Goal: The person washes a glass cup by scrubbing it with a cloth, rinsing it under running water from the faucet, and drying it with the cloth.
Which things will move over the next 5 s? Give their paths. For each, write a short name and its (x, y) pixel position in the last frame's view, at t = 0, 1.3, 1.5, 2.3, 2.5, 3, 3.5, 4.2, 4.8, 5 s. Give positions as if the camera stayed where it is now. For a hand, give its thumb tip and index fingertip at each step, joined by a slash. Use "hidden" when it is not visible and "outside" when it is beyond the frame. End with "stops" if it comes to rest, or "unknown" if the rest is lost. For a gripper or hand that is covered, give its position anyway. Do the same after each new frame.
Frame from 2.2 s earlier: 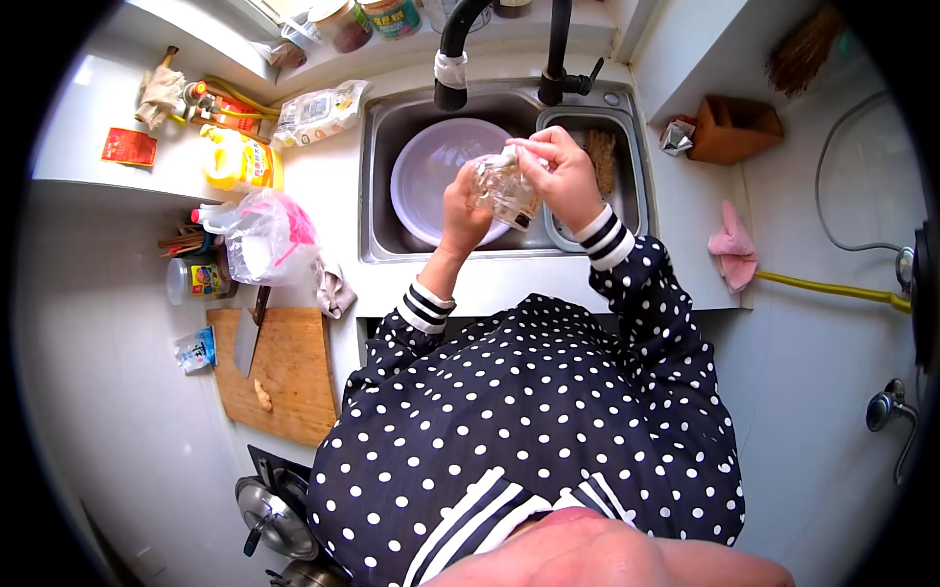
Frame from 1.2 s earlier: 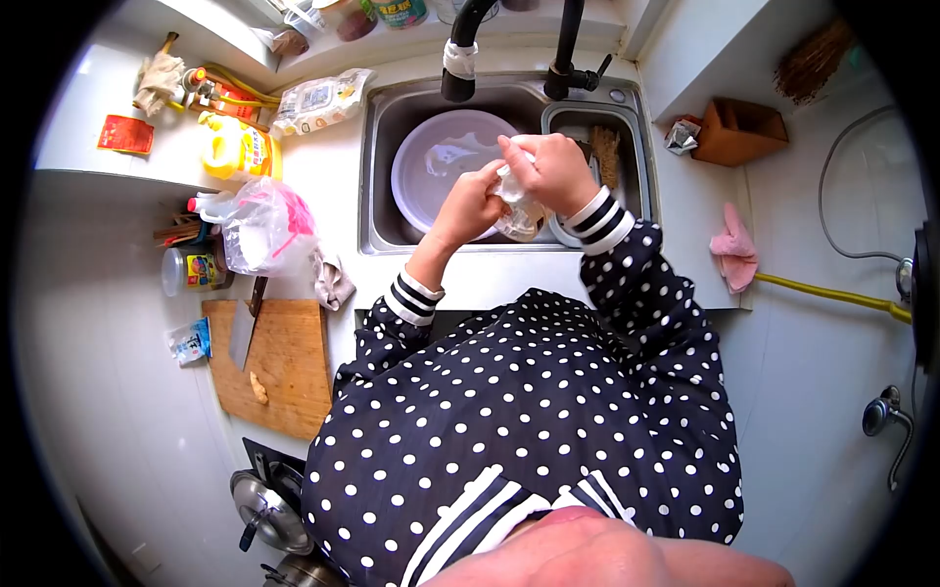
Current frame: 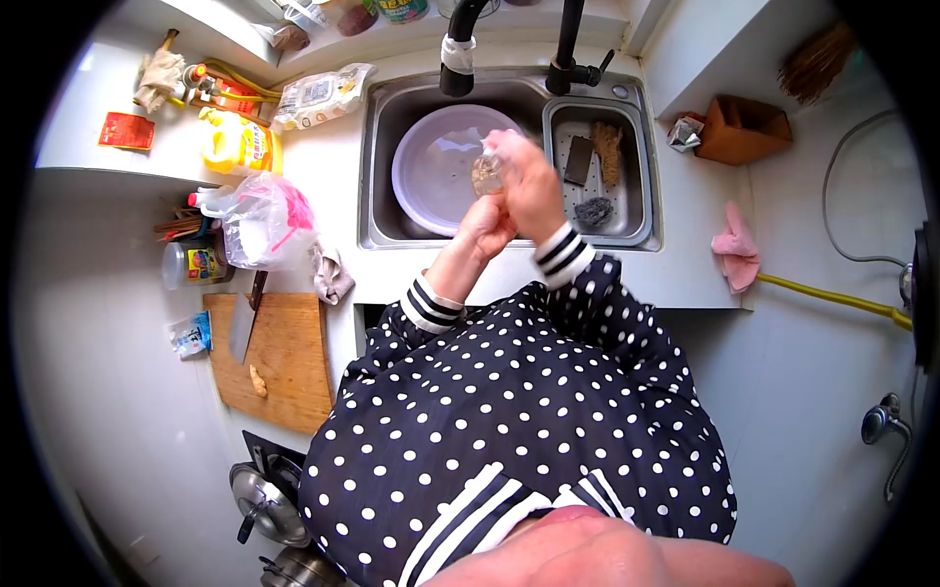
clear glass cup with handle: (489, 173) (503, 194) (493, 190) (497, 175) (466, 164) (492, 174) (515, 182) (502, 178) (531, 176) (519, 181)
small white cloth: (492, 150) (502, 160) (505, 163) (523, 156) (540, 153) (514, 152) (518, 131) (527, 150) (561, 162) (548, 169)
left hand: (510, 190)/(522, 188) (484, 186)/(484, 171) (480, 181)/(480, 165) (503, 184)/(500, 169) (473, 182)/(458, 151) (487, 174)/(483, 139) (495, 180)/(503, 152) (502, 194)/(514, 161) (494, 159)/(506, 146) (473, 153)/(506, 151)
right hand: (503, 161)/(493, 144) (514, 152)/(512, 133) (511, 168)/(508, 150) (522, 166)/(526, 144) (546, 162)/(544, 127) (508, 156)/(505, 132) (512, 130)/(501, 125) (528, 161)/(530, 142) (550, 164)/(543, 164) (539, 162)/(534, 173)

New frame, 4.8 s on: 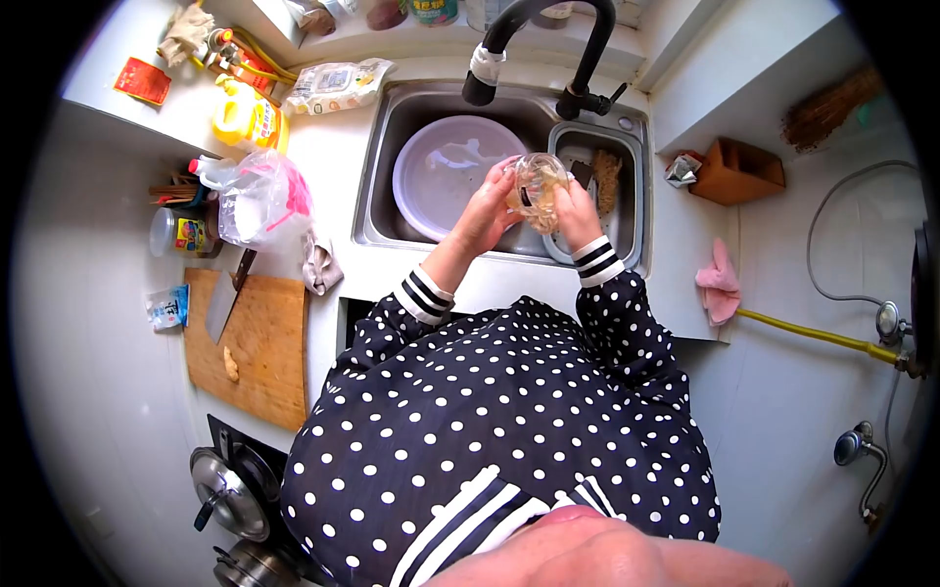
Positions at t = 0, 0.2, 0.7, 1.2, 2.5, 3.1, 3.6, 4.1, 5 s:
clear glass cup with handle: (539, 191) (526, 194) (514, 213) (526, 219) (537, 192) (518, 207) (501, 219) (488, 176) (510, 191)
small white cloth: (567, 182) (554, 187) (512, 193) (520, 219) hidden (527, 190) (521, 195) (515, 161) (500, 200)
left hand: (509, 169)/(519, 159) (487, 161)/(518, 164) (496, 169)/(526, 172) (519, 176)/(537, 190) (521, 165)/(505, 185) (506, 181)/(494, 196) (512, 175)/(495, 188) (456, 141)/(458, 156) (483, 159)/(472, 179)
right hand: (557, 182)/(550, 181) (548, 179)/(540, 188) (523, 216)/(521, 170) (525, 239)/(520, 216) (501, 226)/(514, 201) (541, 175)/(517, 170) (531, 227)/(513, 206) (531, 170)/(520, 154) (481, 237)/(481, 203)

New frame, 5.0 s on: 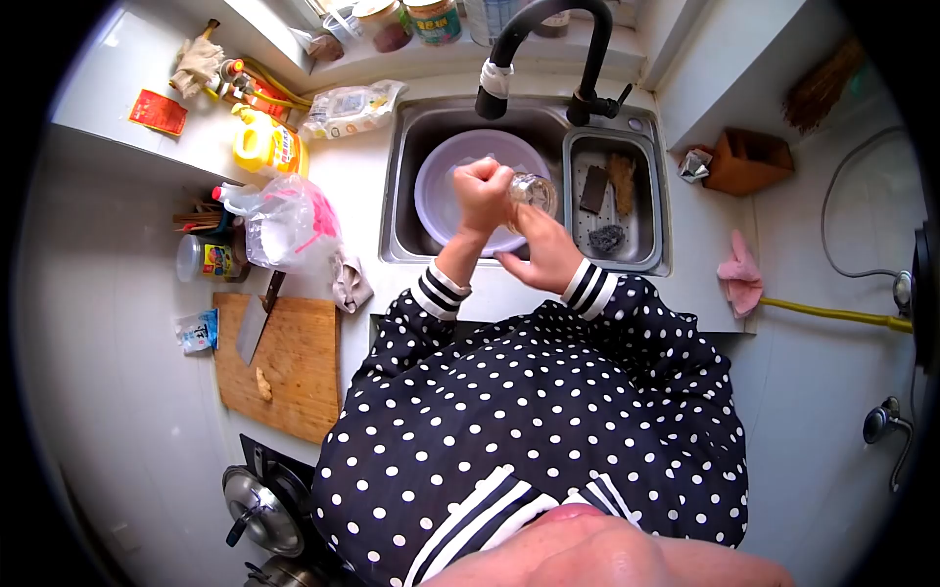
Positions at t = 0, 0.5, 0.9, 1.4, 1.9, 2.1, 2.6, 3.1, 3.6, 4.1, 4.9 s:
clear glass cup with handle: (530, 200) (534, 212) (531, 206) (526, 214) (513, 192) (513, 195) (513, 185) (518, 188) (521, 193) (523, 198) (504, 216)
small white cloth: (521, 208) (532, 216) (531, 218) (529, 220) (549, 167) (521, 180) (534, 168) (537, 203) (546, 193) (536, 188) (496, 186)
left hand: (502, 171)/(494, 190) (514, 173)/(510, 188) (515, 175)/(504, 194) (508, 168)/(518, 178) (475, 164)/(498, 164) (489, 166)/(509, 162) (474, 159)/(496, 154) (477, 158)/(503, 153) (505, 157)/(510, 151) (508, 198)/(517, 170) (519, 226)/(525, 210)
right hand: (506, 245)/(504, 213) (523, 244)/(527, 228) (503, 237)/(507, 209) (531, 246)/(533, 227) (552, 200)/(548, 176) (519, 205)/(510, 177) (538, 175)/(541, 154) (550, 180)/(526, 171) (530, 186)/(523, 167) (535, 161)/(517, 155) (514, 183)/(508, 183)

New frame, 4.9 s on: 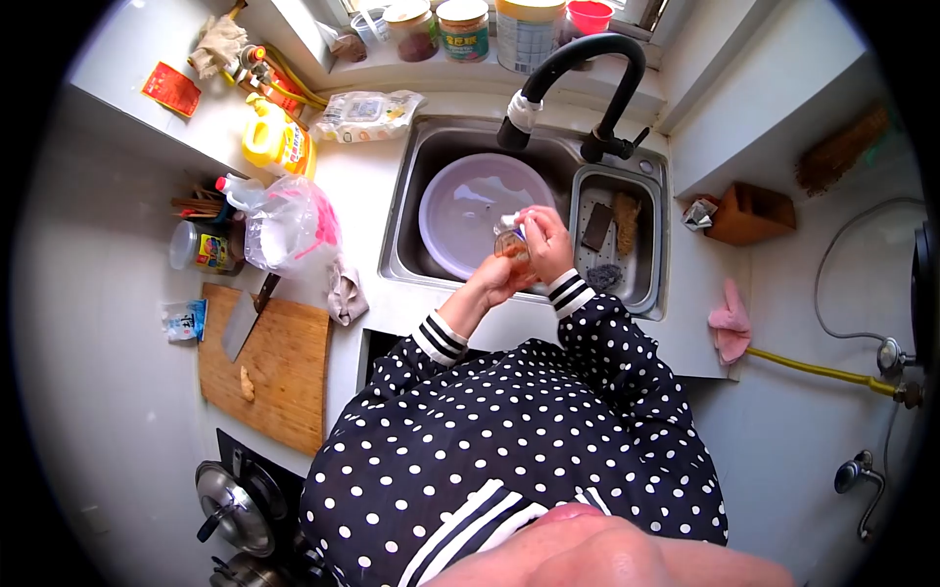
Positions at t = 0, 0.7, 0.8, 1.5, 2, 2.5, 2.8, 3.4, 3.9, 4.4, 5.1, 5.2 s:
clear glass cup with handle: (511, 249) (501, 221) (492, 210) (492, 191) (499, 190) (503, 189) (504, 190) (513, 182) stops
small white cloth: (510, 222) (551, 202) (589, 181) (636, 148) (638, 147) (639, 148) (633, 147) (631, 145) (637, 146) stops
left hand: (525, 262)/(532, 245) (502, 236)/(507, 221) (491, 223)/(491, 205) (490, 198)/(489, 194) (495, 195)/(495, 191) (501, 193)/(498, 191) (502, 196)/(499, 192) (509, 188)/(506, 183) unknown
right hand: (528, 221)/(521, 219) (555, 180)/(557, 191) (600, 157)/(602, 157) (638, 128)/(646, 135) (639, 131)/(639, 136) (640, 132)/(639, 137) (637, 127)/(641, 133) (637, 127)/(639, 128) (639, 131)/(638, 135) stops

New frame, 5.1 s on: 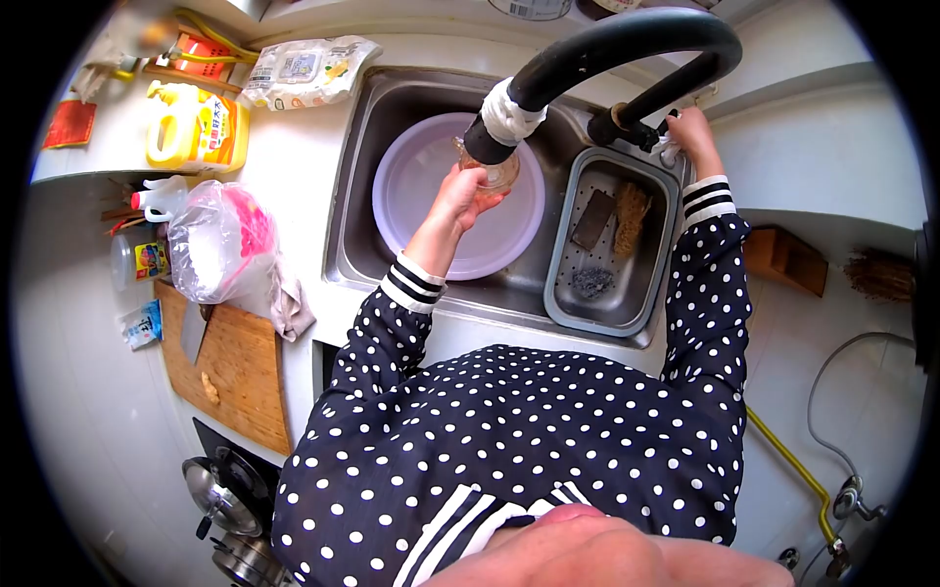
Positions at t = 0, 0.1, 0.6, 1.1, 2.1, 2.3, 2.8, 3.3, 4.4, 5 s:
clear glass cup with handle: (492, 166) (491, 165) (492, 167) (486, 172) (473, 185) (486, 193) (463, 195) (472, 184) (471, 230) (483, 236)
small white cloth: (667, 147) (668, 146) (667, 139) (669, 148) (663, 157) (617, 193) (656, 143) (646, 152) hidden (469, 263)
black faucet lever handle: (668, 120) (668, 120) (665, 128) (670, 136) (669, 124) (673, 137) (669, 122) (668, 127) (663, 142) (663, 142)
left hand: (487, 179)/(484, 159) (486, 180)/(484, 159) (486, 180)/(483, 161) (480, 183)/(477, 168) (466, 204)/(464, 184) (476, 211)/(481, 184) (454, 214)/(454, 184) (464, 201)/(465, 172) (474, 233)/(470, 221) (475, 241)/(488, 226)
right hand: (667, 117)/(677, 124) (668, 116)/(677, 122) (668, 118)/(669, 118) (670, 125)/(667, 132) (661, 126)/(675, 132) (633, 149)/(647, 148) (657, 119)/(663, 132) (659, 127)/(662, 122) (481, 246)/(476, 238) (463, 263)/(474, 258)

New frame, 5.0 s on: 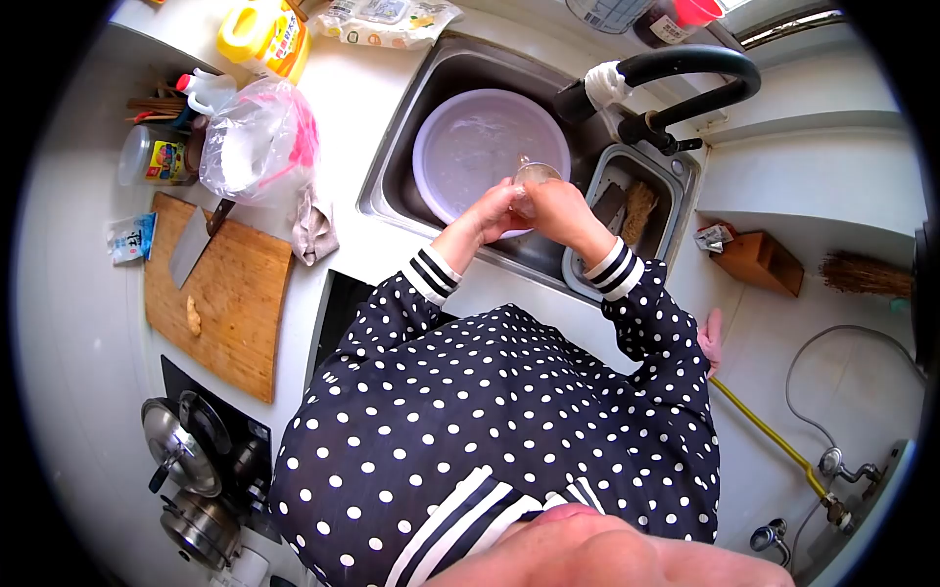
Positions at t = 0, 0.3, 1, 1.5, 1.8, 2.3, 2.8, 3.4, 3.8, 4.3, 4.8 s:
clear glass cup with handle: (535, 186) (537, 173) (525, 186) (519, 191) (514, 180) (521, 155) (523, 153) (533, 180) (532, 194) (528, 183) (535, 186)
small white cloth: (523, 204) (521, 182) (538, 186) (523, 193) (540, 168) (497, 166) (514, 164) (546, 182) (524, 200) (524, 180) (530, 180)
left hand: (530, 187)/(537, 181) (519, 176)/(537, 168) (511, 161)/(539, 168) (508, 157)/(541, 172) (495, 153)/(527, 157) (502, 155)/(523, 149) (495, 148)/(526, 145) (511, 153)/(549, 159) (516, 163)/(549, 180) (508, 155)/(544, 167) (535, 183)/(531, 169)
right hand: (520, 202)/(527, 201) (521, 196)/(529, 190) (515, 198)/(512, 187) (533, 223)/(521, 202) (523, 180)/(523, 173) (506, 173)/(509, 151) (512, 170)/(522, 160) (543, 185)/(548, 166) (518, 223)/(518, 199) (514, 216)/(515, 203) (531, 224)/(526, 208)

